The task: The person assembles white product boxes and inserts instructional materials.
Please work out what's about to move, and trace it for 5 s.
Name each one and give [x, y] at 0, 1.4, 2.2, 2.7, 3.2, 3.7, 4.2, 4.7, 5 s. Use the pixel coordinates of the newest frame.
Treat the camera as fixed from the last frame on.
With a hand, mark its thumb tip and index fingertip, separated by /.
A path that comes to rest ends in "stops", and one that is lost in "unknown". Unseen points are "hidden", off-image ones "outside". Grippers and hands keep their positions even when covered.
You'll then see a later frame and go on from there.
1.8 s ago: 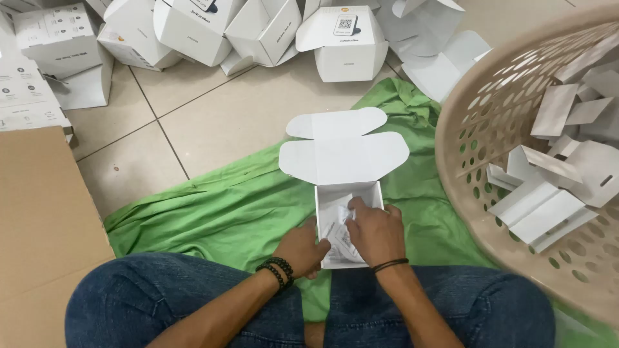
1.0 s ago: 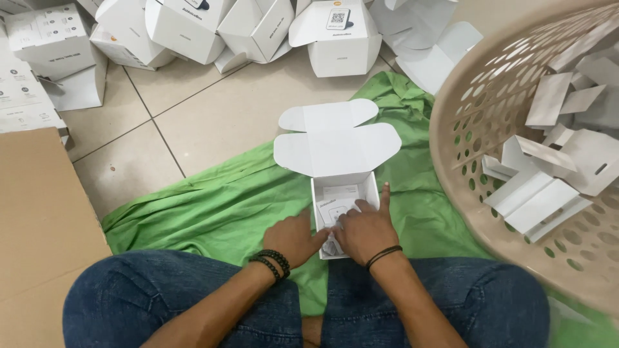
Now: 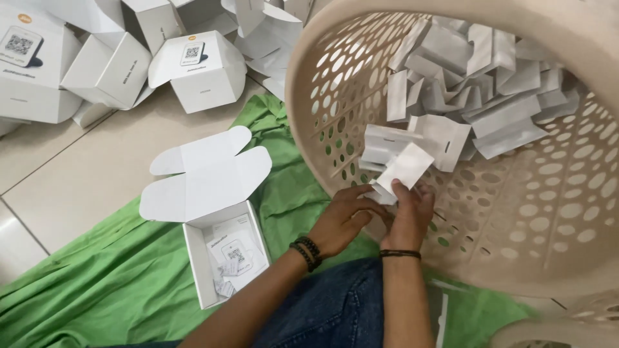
folded white cardboard insert: [403, 172] [244, 232] [237, 228] [214, 220] [214, 220] [214, 220] [214, 220] [214, 220] hidden
white cardboard tray with round hole: hidden hidden hidden hidden hidden hidden outside [227, 231] [190, 234]
left hand: [367, 218]/[381, 213] [231, 228]/[229, 227] [233, 247]/[232, 251] [317, 251]/[313, 245] outside [534, 337]/[548, 320] outside/[486, 278] [184, 284]/[174, 191] [153, 262]/[151, 193]
right hand: [401, 182]/[413, 178] [296, 205]/[288, 205] [291, 214]/[285, 211] [332, 218]/[329, 206] outside [558, 321]/[591, 315] outside [286, 247]/[286, 238] [213, 252]/[212, 186]

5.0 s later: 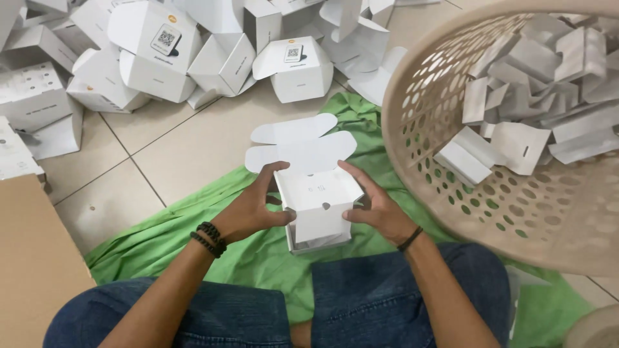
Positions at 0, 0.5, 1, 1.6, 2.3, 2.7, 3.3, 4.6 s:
white cardboard tray with round hole: [319, 201] [321, 209] [315, 210] [312, 201] [305, 208] [303, 210] [308, 212] [310, 204]
left hand: [293, 219]/[285, 165] [293, 236]/[286, 176] [285, 226]/[285, 177] [282, 221]/[280, 177] [279, 222]/[280, 179] [276, 225]/[280, 183] [285, 221]/[283, 180] [290, 212]/[280, 177]
right hand: [341, 217]/[338, 164] [341, 206]/[336, 168] [331, 200]/[332, 171] [336, 205]/[338, 172] [334, 220]/[326, 182] [332, 223]/[324, 181] [337, 221]/[330, 181] [331, 204]/[327, 193]

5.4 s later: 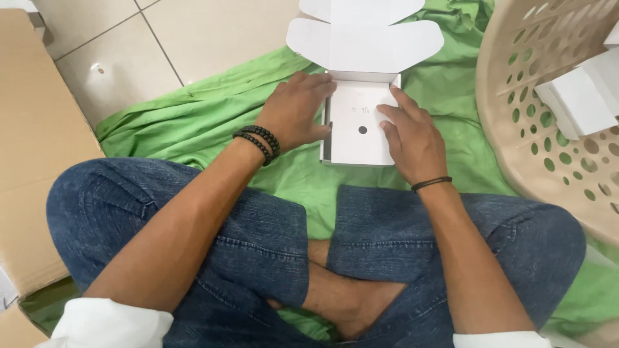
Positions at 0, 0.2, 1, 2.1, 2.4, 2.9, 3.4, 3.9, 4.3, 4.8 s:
white product box with lid: [362, 97] [363, 96] [363, 95] [368, 85] [365, 86] [365, 86] [358, 81] [349, 102] [351, 105] [350, 132]
white cardboard tray with round hole: [362, 124] [366, 122] [364, 115] [386, 90] [373, 90] [373, 90] [373, 90] [373, 90] [373, 90] hidden
left hand: [325, 129]/[330, 83] [349, 155]/[335, 82] [335, 150]/[335, 80] [342, 113]/[337, 77] [296, 15]/[294, 28] outside/[319, 8] outside/[323, 44] [315, 27]/[323, 66] [329, 39]/[320, 71] [333, 106]/[310, 61]
right hand: [385, 126]/[381, 110] [383, 126]/[381, 111] [371, 143]/[385, 94] [383, 135]/[403, 84] [478, 59]/[448, 59] [489, 35]/[445, 34] [460, 54]/[426, 57] [446, 61]/[409, 62] [452, 56]/[402, 54] [372, 114]/[395, 77]

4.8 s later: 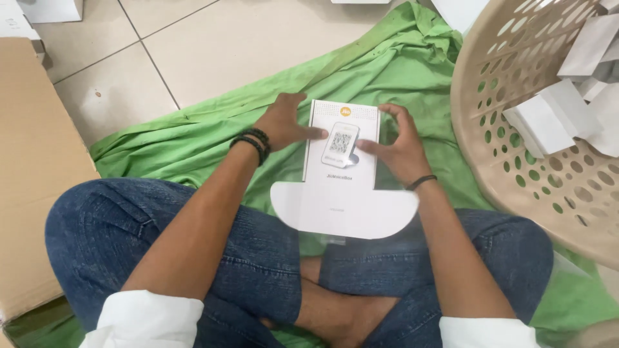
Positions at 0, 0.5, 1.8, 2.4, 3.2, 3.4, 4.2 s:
white product box with lid: [341, 159] [330, 192] hidden hidden hidden hidden hidden
white product box with lid: hidden outside outside outside outside [407, 45] [334, 142]
left hand: [324, 136]/[301, 96] [344, 164]/[343, 101] [271, 58]/[263, 42] [337, 20]/[320, 15] outside unknown
right hand: [360, 144]/[380, 110] [452, 107]/[410, 115] [436, 100]/[405, 112] [410, 74]/[399, 71] [380, 82]/[425, 42] [379, 99]/[427, 55] [362, 153]/[379, 139]

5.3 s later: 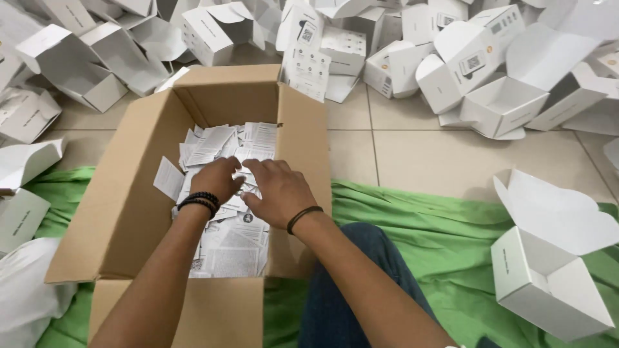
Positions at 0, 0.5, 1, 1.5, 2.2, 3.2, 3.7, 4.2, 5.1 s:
bunch of instruction leaflets: hidden hidden [245, 187] [259, 180] [274, 158] [281, 157] [303, 141] [294, 145] [574, 194]
left hand: [244, 179]/[237, 169] [234, 184]/[230, 183] [230, 149]/[235, 153] [257, 209]/[258, 188] [263, 188]/[257, 181] [250, 123]/[254, 139] [244, 203]/[240, 208] [244, 198]/[245, 197] [546, 211]/[545, 202]
right hand: [246, 195]/[250, 162] [261, 187]/[265, 164] [276, 173]/[276, 170] [269, 174]/[275, 166] [281, 168]/[284, 164] [287, 157]/[289, 152] [309, 141]/[312, 139] [301, 145]/[303, 143] [554, 207]/[543, 205]

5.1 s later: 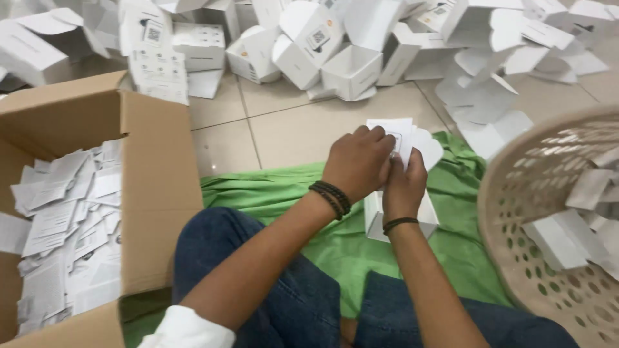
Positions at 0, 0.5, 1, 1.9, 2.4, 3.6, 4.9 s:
white product box with lid: [399, 203] [399, 203] [399, 203] [399, 203] [410, 198] [413, 198] [429, 190]
folded white cardboard insert: [563, 240] [563, 240] [562, 233] [427, 198] [422, 210] [426, 210] [428, 202]
bunch of instruction leaflets: [395, 140] [426, 234] [429, 225] stops
left hand: [389, 158]/[386, 151] [441, 196]/[434, 200] [514, 242]/[502, 233] [417, 191]/[423, 167] [417, 205]/[432, 201] [411, 203]/[416, 191] [524, 238]/[522, 231]
right hand: [397, 154]/[391, 153] [528, 215]/[521, 212] [545, 256]/[577, 238] [471, 192]/[456, 187] [423, 240]/[431, 238] [426, 242]/[437, 225] [500, 245]/[512, 229]

